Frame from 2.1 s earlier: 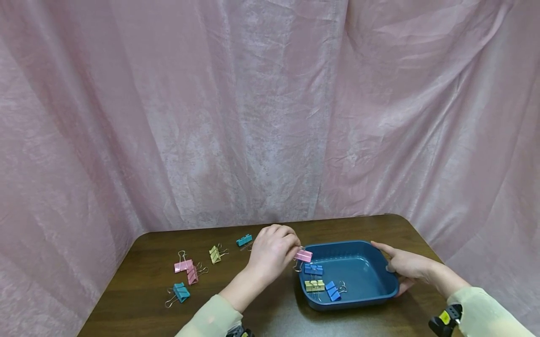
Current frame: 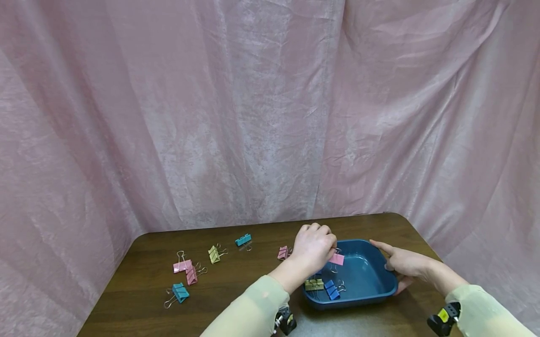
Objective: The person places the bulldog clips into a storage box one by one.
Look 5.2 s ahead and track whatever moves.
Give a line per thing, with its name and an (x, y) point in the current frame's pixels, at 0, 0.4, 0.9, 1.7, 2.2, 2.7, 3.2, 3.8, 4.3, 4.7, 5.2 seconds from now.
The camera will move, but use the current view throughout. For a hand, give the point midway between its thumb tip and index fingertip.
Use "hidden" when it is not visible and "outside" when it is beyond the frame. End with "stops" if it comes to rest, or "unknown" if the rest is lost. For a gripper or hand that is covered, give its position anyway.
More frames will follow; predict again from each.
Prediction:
pink binder clip: (337, 259) (338, 260) (332, 270) stops
left hand: (330, 246) (333, 248) (335, 250) (330, 243) (324, 241) (308, 238) (290, 238) (262, 241) (228, 242) (208, 245) (188, 247)

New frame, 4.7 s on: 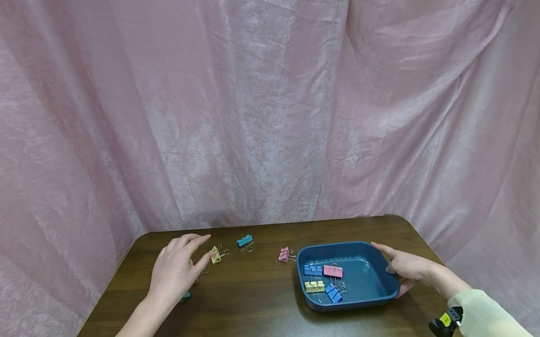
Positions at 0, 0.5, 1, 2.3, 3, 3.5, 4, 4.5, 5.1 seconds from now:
left hand: (209, 245) (189, 247) (187, 257) (192, 265) (194, 268) (196, 271) (195, 272) (195, 271) (199, 266)

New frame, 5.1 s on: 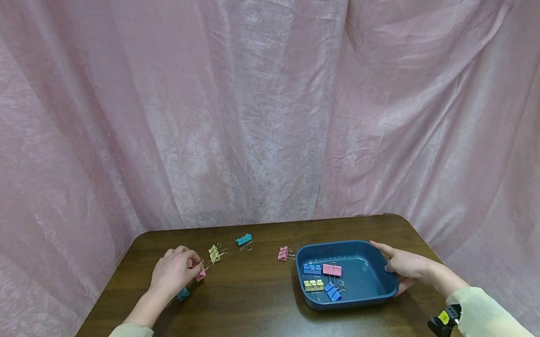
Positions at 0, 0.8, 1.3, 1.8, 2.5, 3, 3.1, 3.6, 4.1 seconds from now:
pink binder clip: (200, 273) (210, 269) (219, 265) (229, 260) (242, 259) (253, 259) (254, 259) (265, 258) (279, 258)
left hand: (198, 265) (208, 260) (217, 259) (226, 257) (239, 255) (250, 255) (252, 255) (262, 254) (275, 253)

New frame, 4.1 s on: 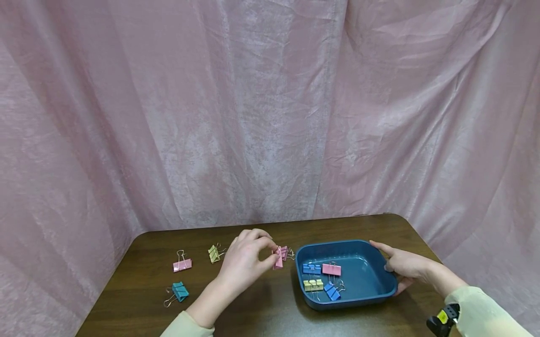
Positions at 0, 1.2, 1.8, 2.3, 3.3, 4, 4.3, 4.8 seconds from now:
pink binder clip: (278, 258) (311, 261) (326, 265) (332, 268) (343, 272) (343, 274) (337, 275) (327, 278)
left hand: (275, 253) (309, 257) (324, 261) (331, 262) (341, 265) stops

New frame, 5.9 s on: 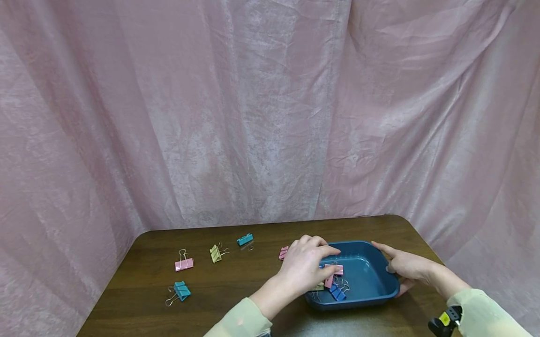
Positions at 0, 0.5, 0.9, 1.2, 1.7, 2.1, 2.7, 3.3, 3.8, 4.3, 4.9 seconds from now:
left hand: (337, 259) (330, 258) (322, 256) (315, 255) (307, 253) (298, 251) (286, 251) (267, 254) (252, 254) (228, 253) (206, 255)

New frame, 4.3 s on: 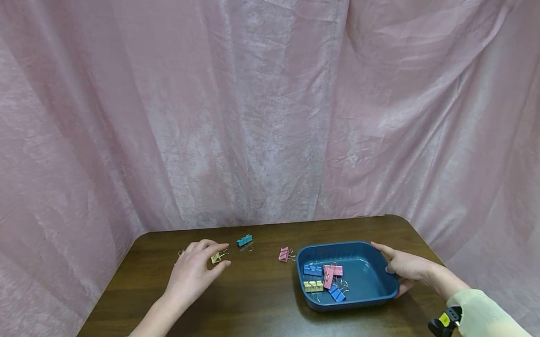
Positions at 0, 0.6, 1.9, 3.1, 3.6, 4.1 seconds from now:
left hand: (227, 254) (205, 256) (177, 281) (175, 291) stops

